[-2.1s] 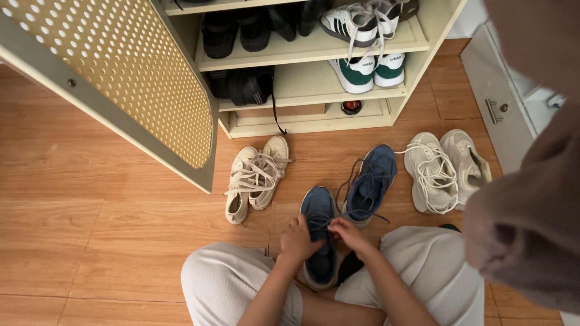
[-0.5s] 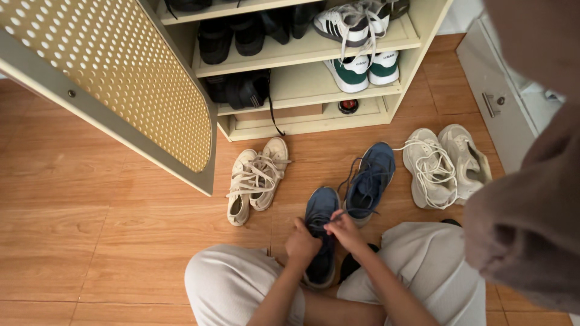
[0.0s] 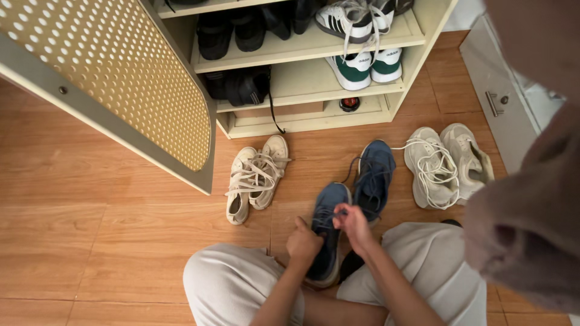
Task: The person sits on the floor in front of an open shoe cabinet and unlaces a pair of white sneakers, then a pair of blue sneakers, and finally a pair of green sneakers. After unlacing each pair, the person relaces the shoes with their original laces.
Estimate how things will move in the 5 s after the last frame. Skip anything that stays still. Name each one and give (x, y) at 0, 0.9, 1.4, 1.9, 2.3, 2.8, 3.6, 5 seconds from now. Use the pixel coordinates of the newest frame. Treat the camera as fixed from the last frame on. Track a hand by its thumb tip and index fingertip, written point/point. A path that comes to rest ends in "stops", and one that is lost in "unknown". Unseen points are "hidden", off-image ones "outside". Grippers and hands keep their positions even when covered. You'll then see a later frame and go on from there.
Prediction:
blue sneaker: (327, 232) (333, 234) (322, 228) (318, 225) (314, 223) stops
dark blue-grey shoelace: (326, 216) (335, 221) (329, 216) (333, 218) (330, 215) (313, 212) (315, 212) (322, 209)
left hand: (324, 234)/(299, 223) (323, 237)/(297, 215) (307, 228)/(301, 217) (305, 225)/(299, 216) (304, 225)/(296, 215) (309, 223)/(298, 217) (304, 227)/(298, 218) (303, 230)/(298, 219)
right hand: (347, 207)/(336, 214) (354, 212)/(344, 216) (359, 207)/(348, 203) (373, 213)/(363, 206) (400, 207)/(401, 202) (308, 213)/(310, 205) (317, 201)/(314, 208) (334, 198)/(340, 209)

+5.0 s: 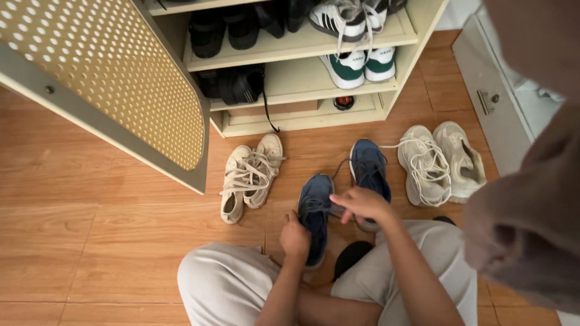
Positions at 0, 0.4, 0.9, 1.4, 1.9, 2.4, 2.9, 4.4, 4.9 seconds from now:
blue sneaker: (314, 219) (318, 224) (317, 221) (317, 223) (313, 234) stops
dark blue-grey shoelace: (320, 207) (313, 210) (320, 206) (319, 210) (314, 215) (295, 216) (297, 222) (309, 223) (309, 221)
left hand: (301, 228)/(297, 217) (309, 221)/(303, 216) (309, 223)/(304, 215) (313, 214)/(308, 210) (309, 218)/(305, 215) (240, 202)/(235, 197) (263, 228)/(250, 203) (308, 236)/(290, 219) (305, 236)/(288, 218)
right hand: (332, 197)/(339, 207) (303, 213)/(314, 211) (331, 190)/(333, 196) (321, 215)/(329, 214) (320, 228)/(327, 222) (326, 230)/(333, 223) (319, 227)/(325, 229) (319, 228)/(322, 227) (319, 224)/(319, 226)

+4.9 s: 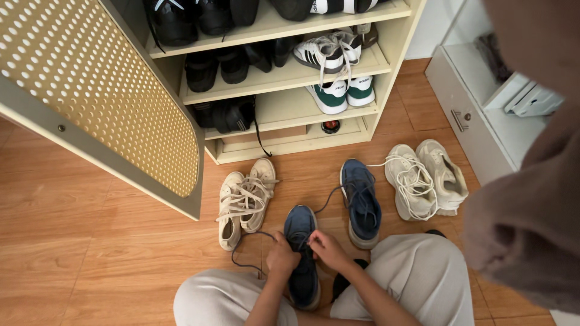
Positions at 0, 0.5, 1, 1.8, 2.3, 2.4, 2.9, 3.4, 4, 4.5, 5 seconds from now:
dark blue-grey shoelace: (301, 240) (301, 240) (301, 240) (307, 242) (309, 241) (303, 235) (298, 226) (298, 237) stops
left hand: (298, 255)/(280, 238) (295, 254)/(279, 237) (296, 253)/(280, 238) (298, 250)/(283, 239) (295, 249)/(279, 234) (291, 247)/(277, 234) (294, 239)/(278, 222) (295, 243)/(284, 240) (294, 237)/(285, 236) (293, 234)/(289, 233) (296, 238)/(291, 236)
right hand: (311, 242)/(311, 244) (312, 246)/(312, 243) (314, 247)/(314, 243) (321, 244)/(327, 256) (375, 224)/(358, 246) (398, 223)/(385, 241) (319, 235)/(326, 238) (307, 247)/(311, 235) stops

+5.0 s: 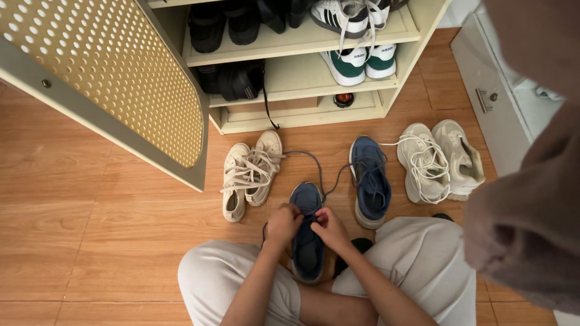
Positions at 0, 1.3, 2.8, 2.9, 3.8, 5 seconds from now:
dark blue-grey shoelace: (305, 216) (309, 220) (297, 221) (296, 217) (284, 207) (312, 210)
left hand: (301, 217)/(296, 214) (309, 231)/(293, 216) (293, 229)/(282, 231) (289, 224)/(278, 226) (253, 188)/(253, 206) (312, 222)/(297, 207)
right hand: (313, 225)/(317, 214) (321, 224)/(324, 221) (331, 219)/(334, 215) (331, 219)/(333, 216) (331, 218)/(335, 212) (320, 213)/(322, 213)

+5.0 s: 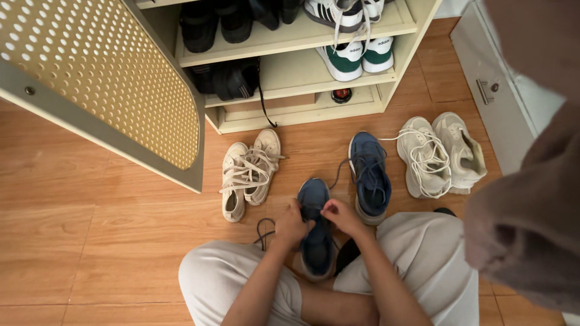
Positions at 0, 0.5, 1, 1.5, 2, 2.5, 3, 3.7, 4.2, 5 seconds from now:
blue sneaker: (315, 227) (313, 228) (314, 228) (314, 231) (312, 230) (309, 230) (300, 228) (304, 230) stops
dark blue-grey shoelace: (314, 209) (313, 209) (312, 211) (312, 214) (313, 213) (317, 215) (330, 202) (306, 213) (312, 215) (379, 199)
left hand: (313, 221)/(298, 207) (312, 224)/(306, 199) (309, 221)/(306, 200) (308, 218)/(299, 198) (302, 219)/(292, 203) (299, 220)/(288, 204) (288, 219)/(277, 205) (303, 220)/(285, 207) (300, 221)/(290, 207) (296, 221)/(288, 210)
right hand: (321, 212)/(324, 212) (322, 209)/(324, 208) (319, 211)/(319, 211) (320, 206)/(319, 211) (331, 205)/(323, 208) (336, 205)/(339, 203) (403, 178)/(410, 168) (309, 215)/(312, 210) (305, 200)/(302, 209) (467, 155)/(462, 159)

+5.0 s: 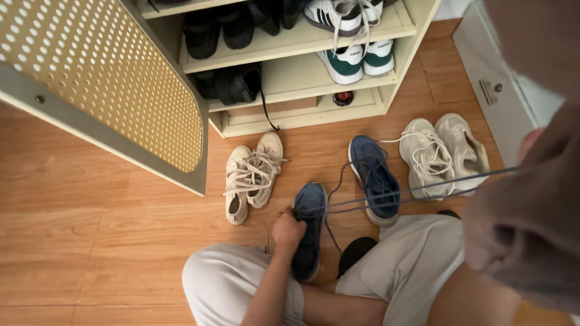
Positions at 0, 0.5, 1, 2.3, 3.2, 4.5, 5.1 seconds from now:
blue sneaker: (308, 231) (306, 228) (307, 227) (304, 225) (308, 192) (312, 188) (312, 188)
dark blue-grey shoelace: (381, 198) (331, 209) (329, 187) (338, 185) (332, 179) (333, 158) (333, 153)
left hand: (299, 220)/(290, 209) (301, 216)/(288, 207) (301, 218)/(290, 209) (300, 237)/(285, 224) (302, 198)/(293, 197) (307, 200)/(298, 193) (303, 197)/(296, 194)
right hand: (469, 154)/(464, 158) (305, 211)/(303, 189) (335, 163)/(339, 172) (355, 171)/(353, 183) (339, 193)/(338, 188) (341, 187)/(344, 186) (334, 180)/(340, 181)

